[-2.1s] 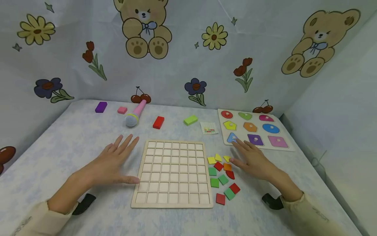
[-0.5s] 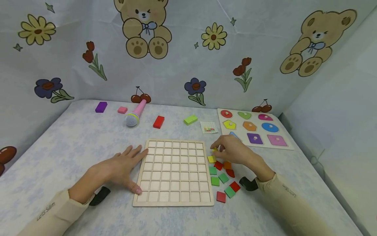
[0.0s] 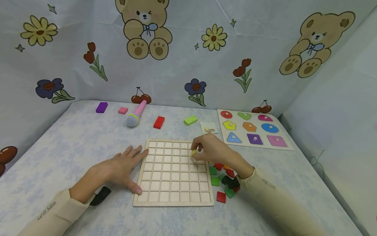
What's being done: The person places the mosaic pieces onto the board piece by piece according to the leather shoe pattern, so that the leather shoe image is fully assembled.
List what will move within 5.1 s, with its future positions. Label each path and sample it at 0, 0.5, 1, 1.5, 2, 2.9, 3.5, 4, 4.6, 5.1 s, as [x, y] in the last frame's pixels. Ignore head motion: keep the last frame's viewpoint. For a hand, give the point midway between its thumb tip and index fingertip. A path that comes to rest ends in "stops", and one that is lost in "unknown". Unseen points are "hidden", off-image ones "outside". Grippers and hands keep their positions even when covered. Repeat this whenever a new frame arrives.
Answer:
yellow mosaic tile with a cut corner: [193, 153] [163, 166] [156, 166] [155, 168] [157, 167] stops
yellow mosaic tile with a cut corner: [228, 158] [228, 158] [228, 158] [228, 158] [228, 158] [226, 158] [227, 159] [209, 153] [177, 163] [175, 166]
right hand: [195, 155] [167, 168] [162, 171] [160, 171] [170, 167] [228, 160] [228, 161] [210, 154] [180, 162] [178, 166]

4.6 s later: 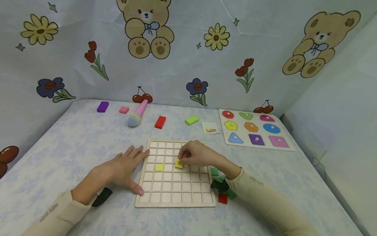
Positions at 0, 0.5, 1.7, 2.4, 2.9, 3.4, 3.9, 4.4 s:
yellow square mosaic tile: hidden hidden [211, 160] [213, 160] [212, 159] [208, 156] [179, 167] [166, 174]
right hand: [182, 163] [179, 166] [213, 164] [216, 161] [214, 161] [209, 161] [181, 170] [170, 178]

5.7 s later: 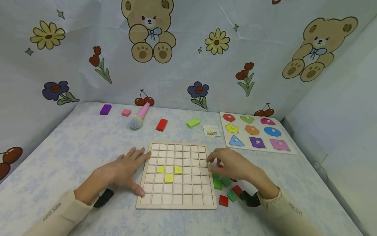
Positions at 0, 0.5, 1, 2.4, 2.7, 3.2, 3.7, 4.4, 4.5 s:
orange square mosaic tile: hidden [228, 169] [228, 167] [189, 169] [174, 174] [159, 179] stops
right hand: [211, 169] [229, 168] [229, 169] [190, 172] [177, 177] [162, 181] [161, 183] [179, 182] [186, 180]

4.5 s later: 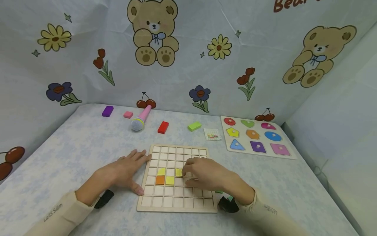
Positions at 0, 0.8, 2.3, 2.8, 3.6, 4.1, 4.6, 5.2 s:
green square mosaic tile: hidden [225, 183] [202, 175] [174, 180] [159, 190] stops
right hand: [187, 182] [223, 186] [205, 178] [177, 184] [160, 197] [162, 196] [203, 180] [226, 174]

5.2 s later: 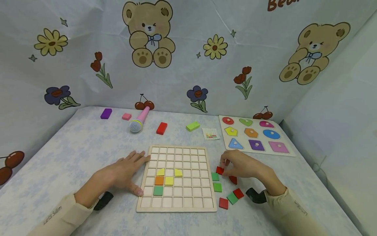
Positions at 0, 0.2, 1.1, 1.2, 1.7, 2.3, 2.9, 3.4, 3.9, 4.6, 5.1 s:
red square mosaic tile: [220, 170] [219, 171] [214, 165] [208, 166] [188, 175] [168, 190] stops
red square mosaic tile: [238, 193] [238, 193] [238, 193] [238, 193] [238, 193] [238, 193] [238, 193] [238, 193] [238, 193] [238, 193] [233, 187]
right hand: [225, 173] [225, 174] [217, 170] [211, 171] [191, 179] [172, 193] [171, 197] [198, 185] [221, 180] [237, 194] [235, 192]

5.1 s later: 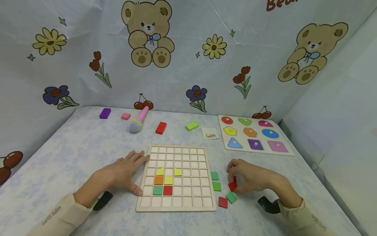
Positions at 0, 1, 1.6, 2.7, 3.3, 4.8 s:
red square mosaic tile: [233, 186] [182, 187] [177, 190] stops
bright green square mosaic tile: [217, 187] [217, 187] [217, 187] [217, 187] [216, 185] [187, 190]
right hand: [234, 191] [184, 189] [179, 194] [221, 187] [221, 188] [189, 191]

